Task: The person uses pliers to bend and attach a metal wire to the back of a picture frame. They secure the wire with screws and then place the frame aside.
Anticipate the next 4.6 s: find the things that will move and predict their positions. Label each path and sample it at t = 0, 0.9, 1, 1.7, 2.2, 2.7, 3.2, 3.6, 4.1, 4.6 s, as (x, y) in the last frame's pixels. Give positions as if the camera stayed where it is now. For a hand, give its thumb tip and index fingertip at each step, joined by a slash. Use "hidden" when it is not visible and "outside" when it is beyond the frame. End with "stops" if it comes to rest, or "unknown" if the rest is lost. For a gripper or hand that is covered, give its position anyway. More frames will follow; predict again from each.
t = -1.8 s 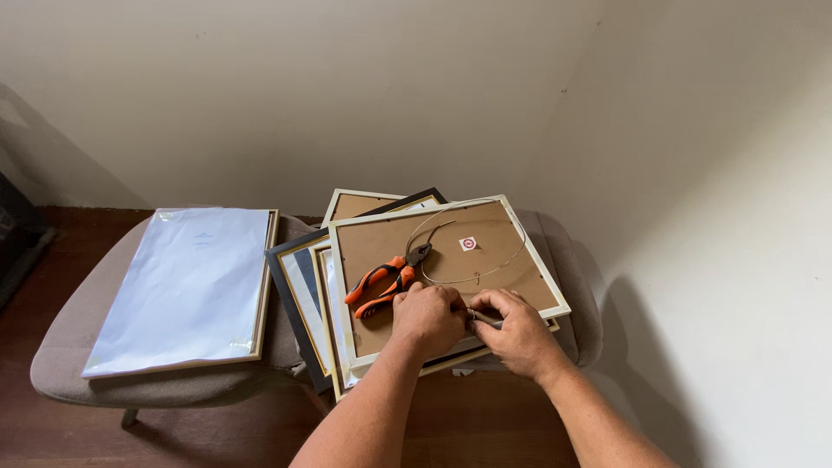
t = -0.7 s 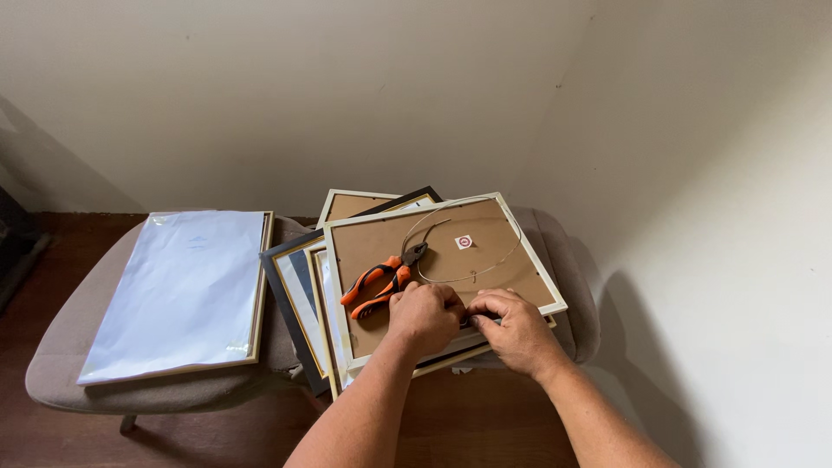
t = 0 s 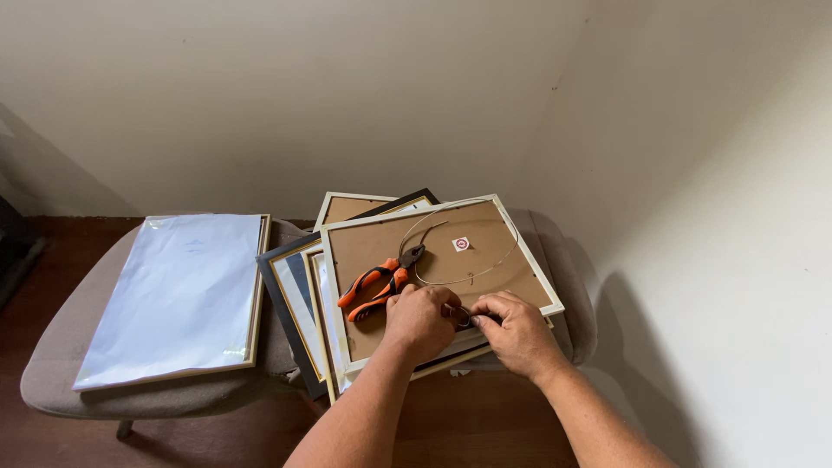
left hand: (452, 326)/(456, 310) (461, 317)/(455, 314) (461, 321)/(452, 317) (451, 324)/(449, 321) (454, 321)/(450, 318) (453, 323)/(450, 322) (455, 320)/(452, 318) (466, 315)/(457, 310) (456, 315)/(459, 311) (455, 314)/(458, 312)
right hand: (475, 317)/(471, 318) (478, 318)/(476, 316) (477, 316)/(475, 315) (465, 327)/(474, 319) (471, 325)/(473, 319) (479, 323)/(482, 325) (482, 315)/(482, 328) (482, 316)/(481, 326) (489, 333)/(470, 318) (479, 331)/(473, 322)

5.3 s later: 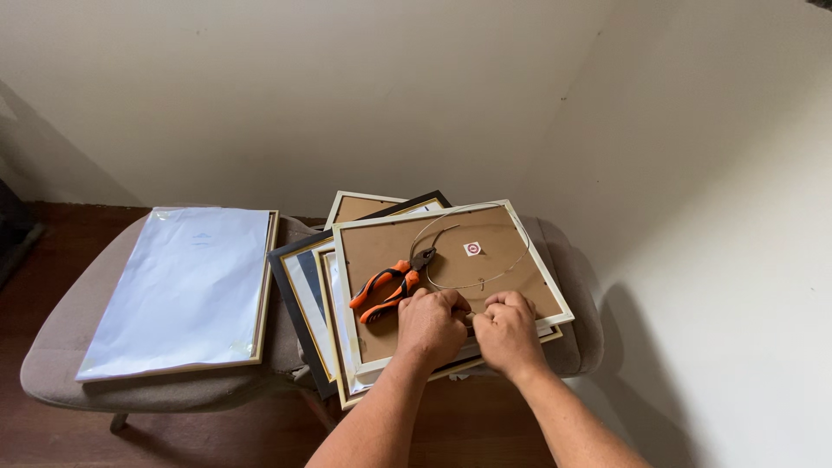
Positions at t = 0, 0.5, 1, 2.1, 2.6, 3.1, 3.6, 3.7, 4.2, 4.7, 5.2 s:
right hand: (484, 319)/(485, 334) (490, 333)/(473, 319) (483, 331)/(482, 322) (489, 335)/(482, 325) (488, 332)/(485, 322) (493, 333)/(483, 321) (485, 324)/(484, 327) (490, 321)/(488, 331) (488, 332)/(479, 320) (485, 328)/(489, 324) (487, 323)/(484, 329)

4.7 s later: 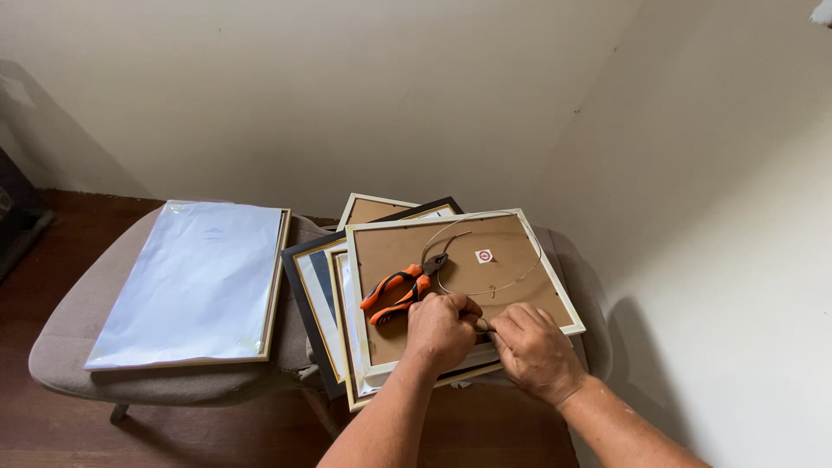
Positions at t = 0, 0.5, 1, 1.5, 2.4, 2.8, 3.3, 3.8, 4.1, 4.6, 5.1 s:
left hand: (467, 319)/(476, 318) (466, 316)/(477, 311) (482, 337)/(496, 324) (478, 338)/(495, 321) (456, 340)/(465, 335) (469, 330)/(470, 319) (471, 328)/(473, 324) (466, 332)/(474, 326) stops
right hand: (494, 335)/(498, 332) (495, 330)/(491, 336) (491, 336)/(487, 336) (487, 335)/(483, 338) (474, 360)/(485, 328) (476, 352)/(483, 323) (490, 334)/(488, 334) (489, 336)/(488, 327) (496, 332)/(491, 330) (494, 342)/(491, 335) (491, 341)/(488, 339)

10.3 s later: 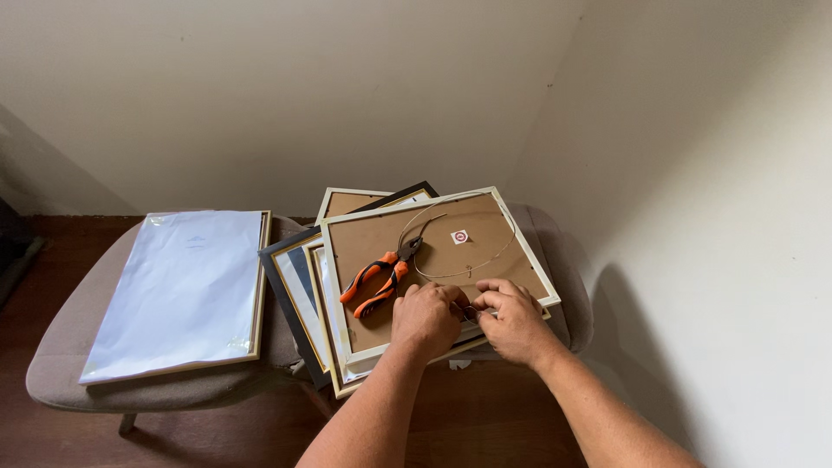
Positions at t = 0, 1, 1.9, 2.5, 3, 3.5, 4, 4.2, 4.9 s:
orange and black pliers: (389, 272) (389, 272) (385, 268) (399, 278) (439, 378) stops
left hand: (452, 320)/(462, 309) (450, 320)/(464, 307) (381, 296)/(381, 263) (404, 277)/(403, 288) (435, 365)/(452, 372) (442, 366)/(452, 373) (441, 370)/(451, 377) (443, 373)/(452, 382) (441, 370)/(453, 373)
right hand: (480, 317)/(475, 314) (479, 311)/(471, 307) (469, 310)/(472, 312) (464, 328)/(464, 307) (470, 320)/(468, 311) (472, 312)/(474, 314) (472, 319)/(474, 318) (469, 308)/(471, 312) (470, 322)/(468, 319)

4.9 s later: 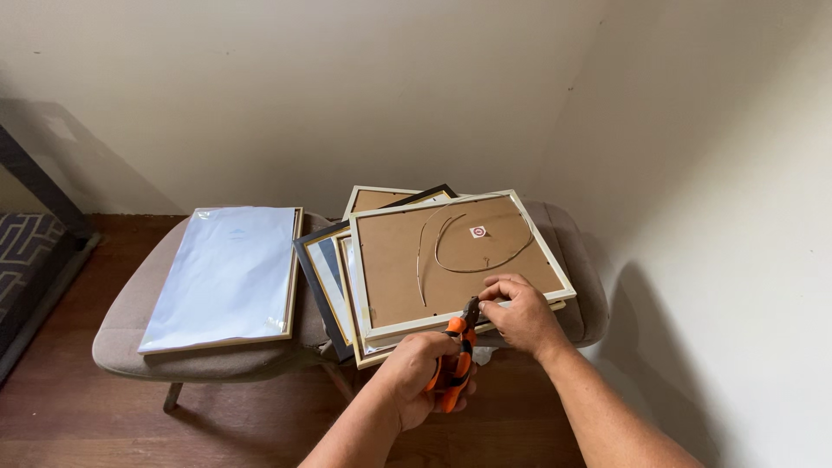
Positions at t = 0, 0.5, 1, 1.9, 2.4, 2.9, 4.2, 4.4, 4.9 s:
orange and black pliers: (456, 350) (446, 345) (434, 331) (448, 355) (446, 348) (445, 339) (449, 349) (448, 345) (453, 327)
left hand: (455, 345)/(467, 349) (447, 341)/(454, 346) (429, 356)/(426, 342) (441, 348)/(464, 360) (437, 342)/(457, 349) (450, 368)/(439, 345) (439, 350)/(466, 341) (439, 345)/(466, 339) (460, 356)/(452, 359)

